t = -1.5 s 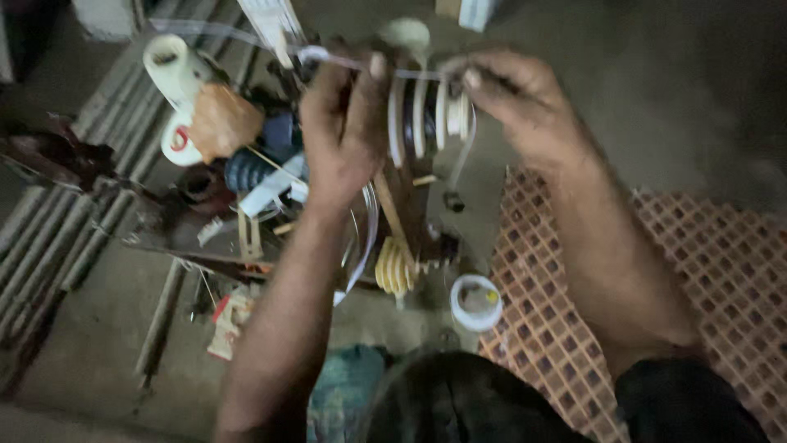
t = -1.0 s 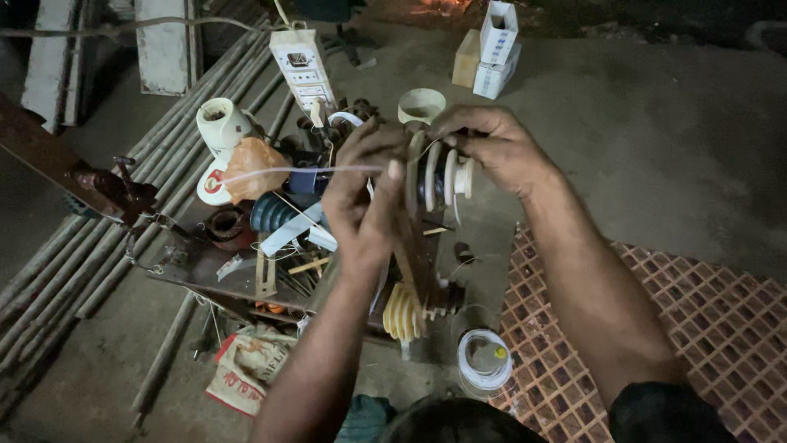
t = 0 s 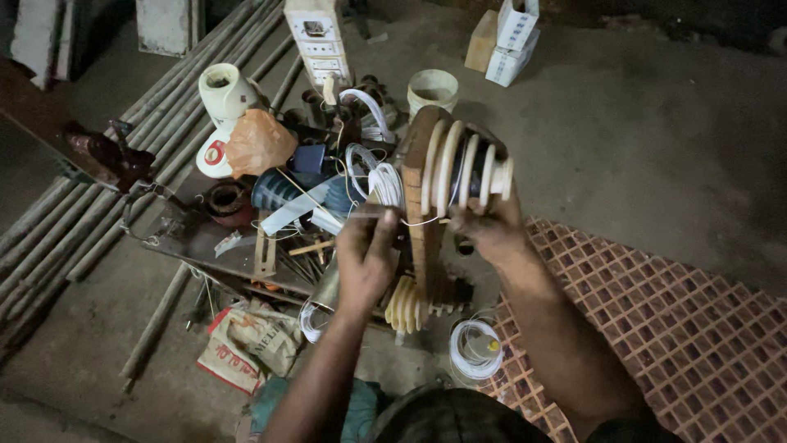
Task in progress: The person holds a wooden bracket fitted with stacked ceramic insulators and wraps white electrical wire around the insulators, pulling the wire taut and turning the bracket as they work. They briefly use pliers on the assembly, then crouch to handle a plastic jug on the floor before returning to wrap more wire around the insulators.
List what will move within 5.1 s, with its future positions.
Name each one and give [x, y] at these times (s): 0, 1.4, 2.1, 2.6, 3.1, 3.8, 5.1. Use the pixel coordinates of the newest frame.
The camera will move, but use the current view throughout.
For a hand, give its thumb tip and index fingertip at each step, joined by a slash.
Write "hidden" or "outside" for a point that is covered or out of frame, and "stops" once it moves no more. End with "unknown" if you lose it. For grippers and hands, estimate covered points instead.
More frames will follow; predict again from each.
wooden bracket with stacked cream insulators: [440, 175] [466, 170] [449, 176] [467, 170] [467, 172] [452, 178] [418, 190]
white electrical wire: [433, 220] [442, 203] [417, 204] [430, 198] [432, 201] [422, 207] [449, 147]
left hand: [393, 216]/[400, 219] [407, 149]/[409, 158] [396, 95]/[397, 116] [391, 93]/[384, 108] [394, 186]/[389, 182] [204, 122]/[179, 82] [424, 247]/[397, 132]
right hand: [458, 220]/[469, 165] [499, 187]/[491, 150] [481, 194]/[469, 161] [504, 189]/[503, 144] [498, 189]/[493, 150] [488, 198]/[475, 170] [515, 57]/[523, 61]

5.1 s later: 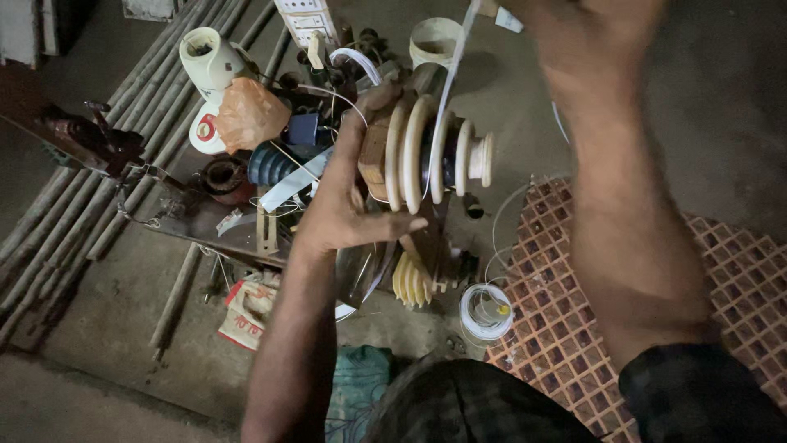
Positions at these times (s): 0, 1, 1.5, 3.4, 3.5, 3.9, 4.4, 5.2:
wooden bracket with stacked cream insulators: [409, 162] [405, 159] [417, 151] hidden [409, 238] [422, 157] stops
white electrical wire: [443, 111] [489, 182] [531, 251] [464, 301] [464, 305] [436, 183] [455, 181] [444, 192]
left hand: [419, 225]/[382, 97] [417, 214]/[372, 95] [419, 197]/[381, 88] unknown
right hand: outside [559, 182]/[571, 183] [668, 283]/[695, 286] [466, 315]/[472, 313] [468, 324]/[474, 321] [461, 267]/[474, 269] [482, 95]/[488, 84] [465, 301]/[471, 297]

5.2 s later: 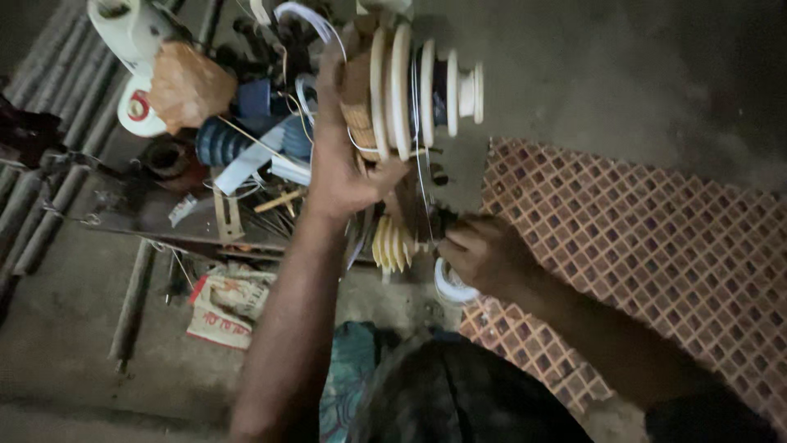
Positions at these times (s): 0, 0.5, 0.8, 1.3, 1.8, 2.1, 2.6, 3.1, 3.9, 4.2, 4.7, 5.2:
white electrical wire: [418, 148] [416, 151] [410, 160] [415, 156] [413, 153] [409, 161] [413, 149] [411, 153] [409, 158] [418, 156] [398, 156] [401, 159]
right hand: [449, 256]/[454, 251] [442, 31]/outside [439, 202]/[446, 203] [446, 259]/[453, 256] [443, 40]/[446, 30] [438, 204]/[446, 208] [448, 260]/[451, 255] unknown

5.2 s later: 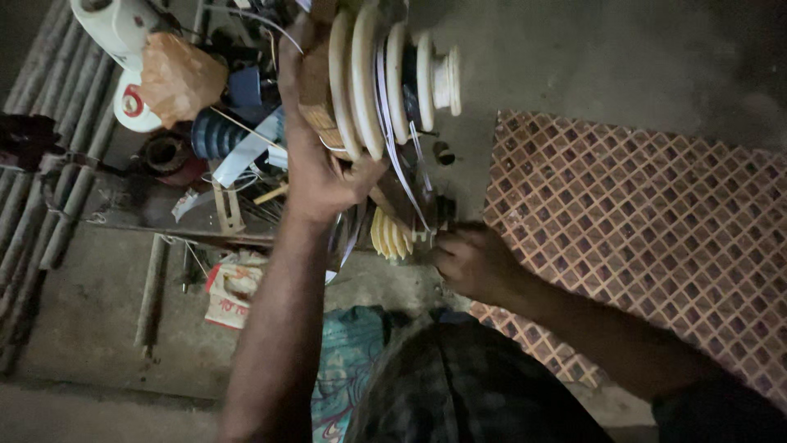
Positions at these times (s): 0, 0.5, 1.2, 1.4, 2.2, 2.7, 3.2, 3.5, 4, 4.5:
right hand: [447, 272]/[439, 260] outside [439, 256]/[442, 254] [443, 249]/[447, 241] [439, 177]/[443, 172] [435, 249]/[438, 242] unknown

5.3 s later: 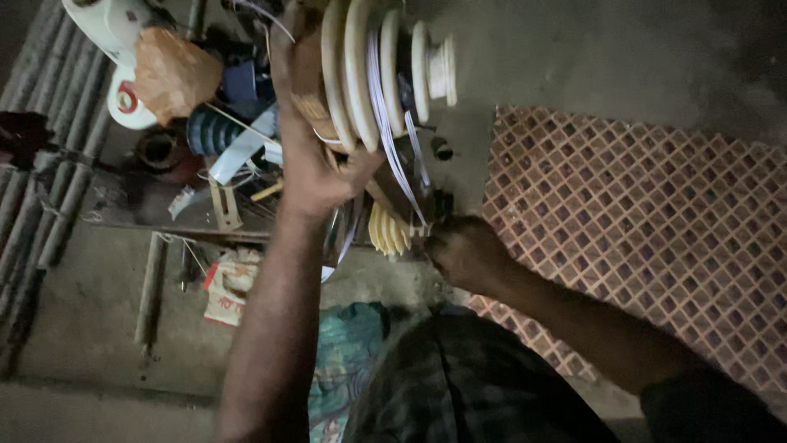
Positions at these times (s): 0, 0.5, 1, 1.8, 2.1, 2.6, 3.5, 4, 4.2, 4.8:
right hand: [435, 258]/[434, 249] outside [443, 218]/[444, 215] outside [438, 163]/[442, 152] [430, 246]/[433, 240] [437, 178]/[440, 175] [443, 237]/[441, 230] [405, 161]/[435, 153] [437, 156]/[444, 155]

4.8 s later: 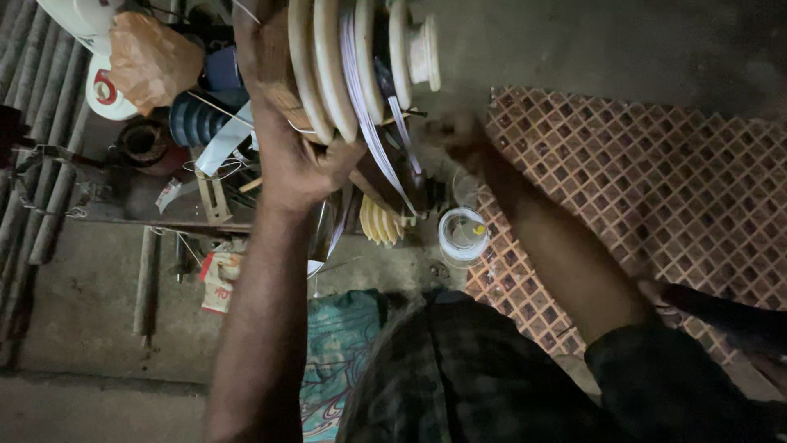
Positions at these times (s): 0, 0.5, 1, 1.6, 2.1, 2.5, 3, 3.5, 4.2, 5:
left hand: [361, 133]/[248, 22] [360, 134]/[249, 15] [359, 133]/[247, 8] [364, 132]/[247, 19] [360, 131]/[251, 6] [359, 136]/[246, 16] [362, 135]/[245, 16] [358, 133]/[249, 5] [364, 134]/[249, 17] [361, 131]/[248, 18]
right hand: [427, 141]/[434, 140] [423, 258]/[423, 243] unknown

